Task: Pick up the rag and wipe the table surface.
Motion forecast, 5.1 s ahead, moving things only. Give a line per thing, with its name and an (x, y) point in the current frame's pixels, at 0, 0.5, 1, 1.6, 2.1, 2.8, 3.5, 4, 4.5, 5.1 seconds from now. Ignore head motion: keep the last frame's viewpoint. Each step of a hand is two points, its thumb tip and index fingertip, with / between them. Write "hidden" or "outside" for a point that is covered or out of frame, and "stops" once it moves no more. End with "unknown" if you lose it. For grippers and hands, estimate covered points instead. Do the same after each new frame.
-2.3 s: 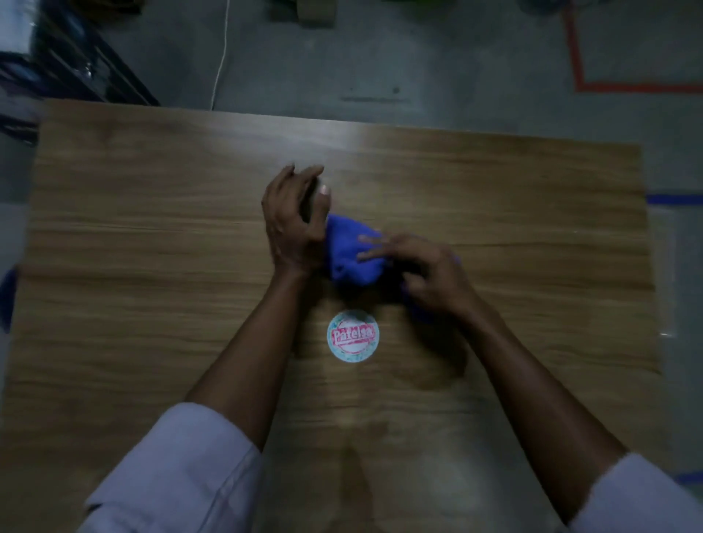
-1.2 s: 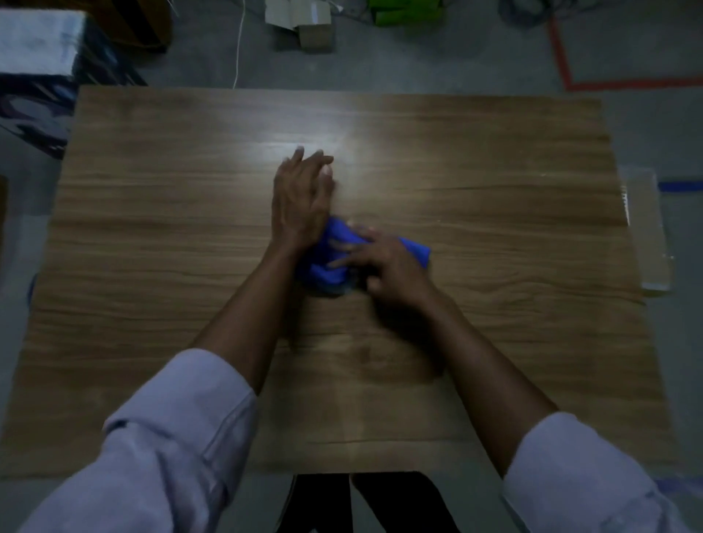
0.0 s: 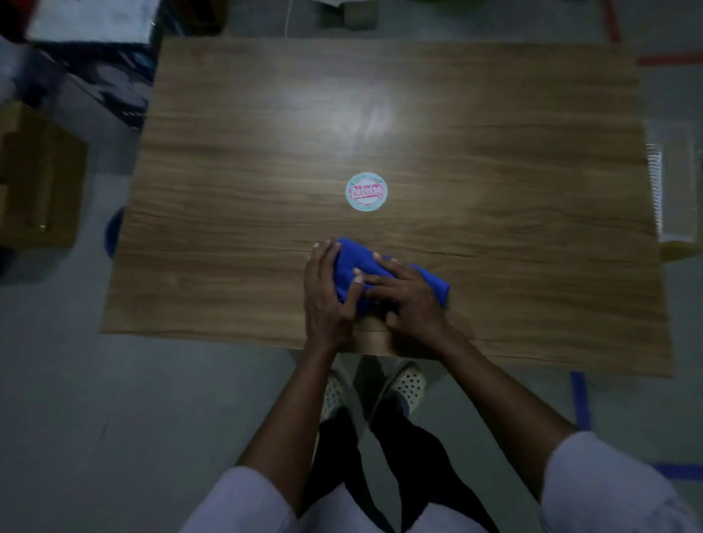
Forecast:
blue cloth rag: (382, 279) (384, 302) (391, 337) (316, 295) (371, 248) (331, 231) (360, 231) (357, 163) (389, 109) (402, 86)
left hand: (356, 274)/(337, 248) (345, 298)/(351, 267) (295, 332)/(293, 303) (281, 271)/(272, 239) (275, 270)/(271, 240) (290, 268)/(286, 240) (319, 201)/(312, 180) (297, 115)/(298, 109) (319, 106)/(315, 94) (327, 108)/(309, 88)
right hand: (393, 311)/(359, 289) (386, 328)/(357, 310) (372, 347)/(380, 310) (280, 293)/(286, 254) (344, 231)/(352, 202) (300, 222)/(300, 190) (329, 228)/(327, 195) (330, 164)/(333, 136) (364, 97)/(367, 72) (378, 74)/(384, 49)

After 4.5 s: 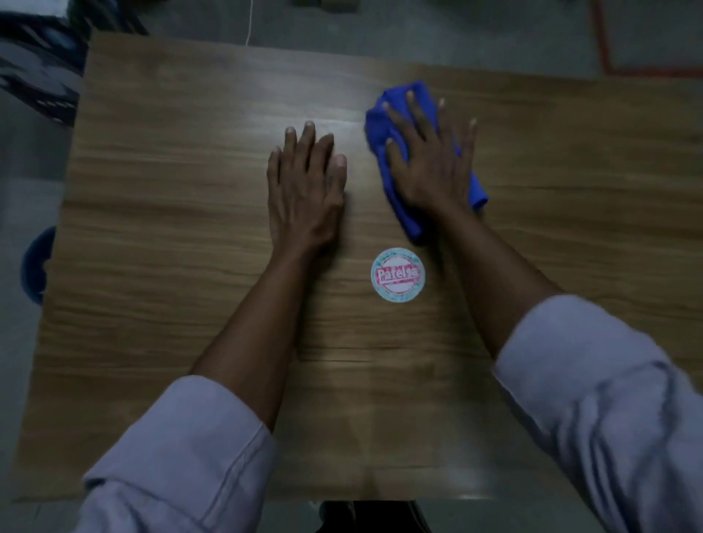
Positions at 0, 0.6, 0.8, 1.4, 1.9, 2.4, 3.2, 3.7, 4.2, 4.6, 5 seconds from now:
blue cloth rag: (421, 160) (436, 129) (370, 137) (453, 119) (427, 172) (395, 145) (382, 102) (381, 166) (370, 341) (373, 250) (383, 353)
left hand: (333, 160)/(322, 135) (344, 162)/(315, 128) (336, 155)/(302, 120) (348, 161)/(308, 124) (335, 153)/(285, 117) (336, 154)/(287, 120) (333, 156)/(295, 124) (326, 170)/(297, 146) (298, 260)/(289, 235) (259, 326)/(260, 301) (256, 388)/(246, 356)
right hand: (390, 144)/(392, 108) (407, 111)/(413, 76) (342, 117)/(353, 78) (430, 89)/(458, 62) (399, 152)/(397, 118) (368, 126)/(367, 91) (355, 78)/(351, 37) (348, 150)/(336, 112) (330, 350)/(310, 313) (339, 235)/(339, 195) (352, 345)/(338, 303)

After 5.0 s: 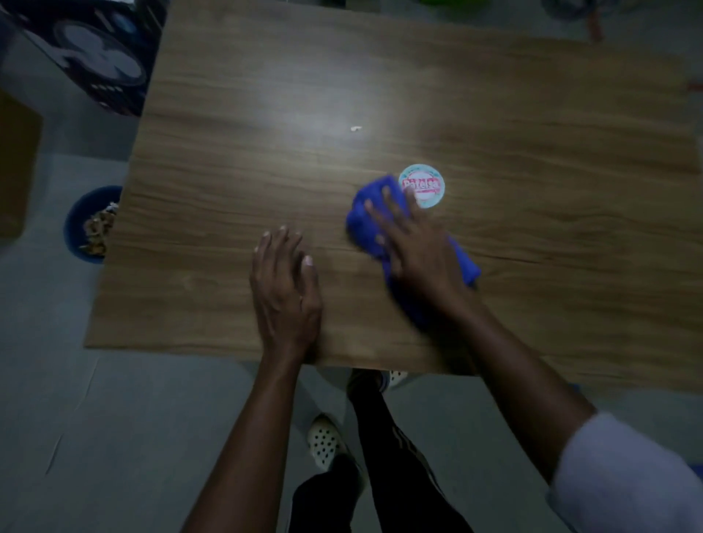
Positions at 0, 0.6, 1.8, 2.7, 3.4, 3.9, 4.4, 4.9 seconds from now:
blue cloth rag: (409, 248) (406, 336) (354, 364) (383, 104) (412, 193) (409, 178) (406, 169) (407, 170)
left hand: (303, 258)/(294, 235) (324, 285)/(307, 258) (316, 304)/(304, 263) (324, 138)/(322, 117) (353, 121)/(332, 123) (355, 112)/(337, 122) stops
right hand: (382, 240)/(371, 205) (375, 331)/(365, 292) (318, 364)/(308, 327) (359, 85)/(359, 59) (382, 178)/(399, 144) (379, 162)/(398, 128) (377, 149)/(395, 118) (377, 149)/(395, 120)

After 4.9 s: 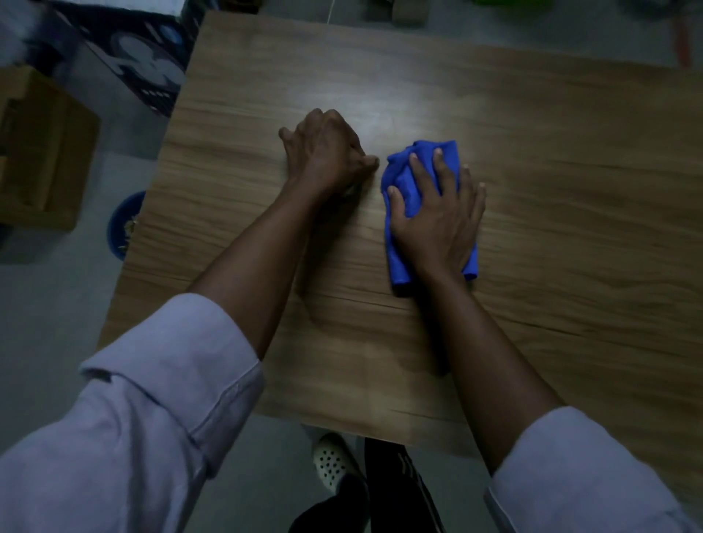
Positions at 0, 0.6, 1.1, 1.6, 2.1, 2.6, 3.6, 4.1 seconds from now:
blue cloth rag: (429, 214) (429, 213) (428, 213) (428, 213) (428, 212) (428, 213) (428, 212) (392, 219)
left hand: (379, 152)/(354, 153) (368, 149)/(353, 154) (378, 149)/(359, 150) (356, 149)/(355, 158) (373, 152)/(362, 148) (380, 157)/(358, 155) (345, 155)/(345, 170) (323, 158)/(326, 163)
right hand: (397, 191)/(420, 158) (397, 191)/(421, 158) (396, 191)/(421, 158) (397, 191)/(420, 157) (398, 190)/(421, 157) (397, 191)/(420, 157) (398, 191)/(420, 160) (373, 220)/(357, 181)

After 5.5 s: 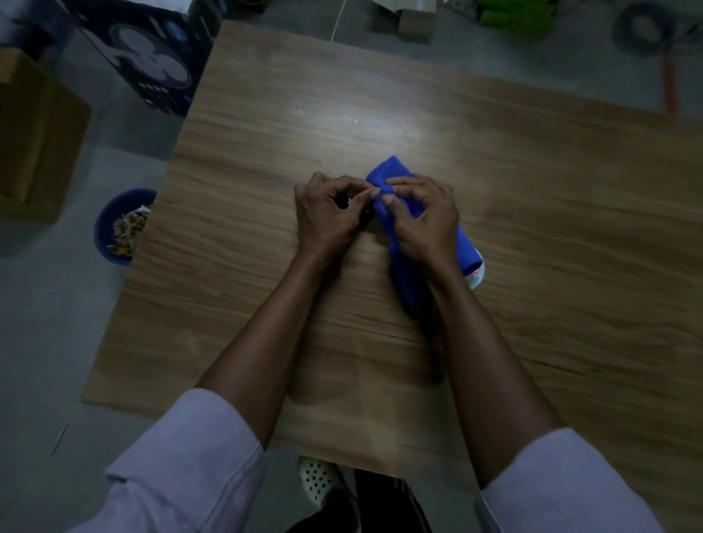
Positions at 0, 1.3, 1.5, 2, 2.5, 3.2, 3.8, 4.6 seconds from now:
blue cloth rag: (418, 231) (446, 151) (459, 135) (456, 102) (476, 110) (408, 177) (393, 126) (466, 120)
left hand: (375, 184)/(374, 186) (360, 173)/(343, 150) (365, 172)/(342, 145) (367, 170)/(341, 142) (373, 175)/(331, 139) (364, 169)/(333, 136) (366, 178)/(339, 146) (364, 187)/(341, 148)
right hand: (384, 194)/(384, 188) (410, 145)/(404, 118) (424, 124)/(426, 95) (421, 79)/(428, 51) (444, 99)/(441, 71) (368, 185)/(353, 165) (358, 132)/(348, 99) (427, 108)/(432, 79)

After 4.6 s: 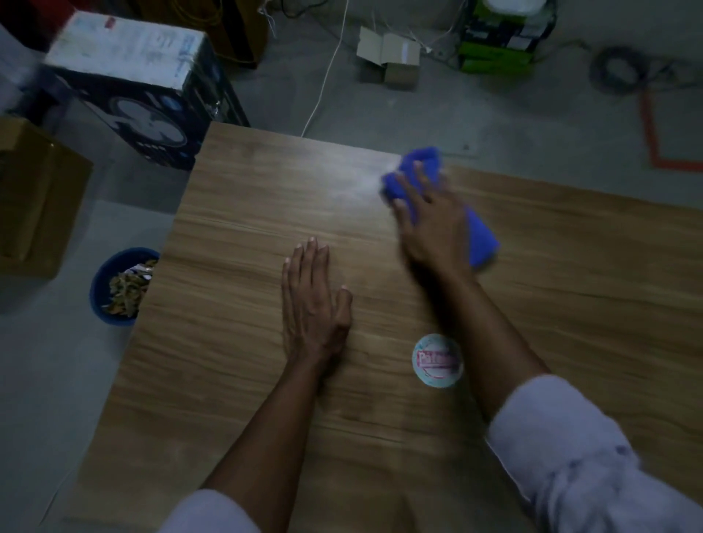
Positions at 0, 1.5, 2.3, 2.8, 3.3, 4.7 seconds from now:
blue cloth rag: (438, 214) (400, 408) (468, 522) outside (288, 462) (269, 476)
left hand: (342, 286)/(320, 247) (344, 374)/(339, 336) outside/(282, 459) outside/(239, 471) (218, 468)/(212, 413) (216, 462)/(184, 407)
right hand: (401, 204)/(405, 176) (346, 425)/(341, 380) (418, 491)/(437, 445) outside/(367, 500) (237, 473)/(235, 426) (221, 504)/(217, 455)

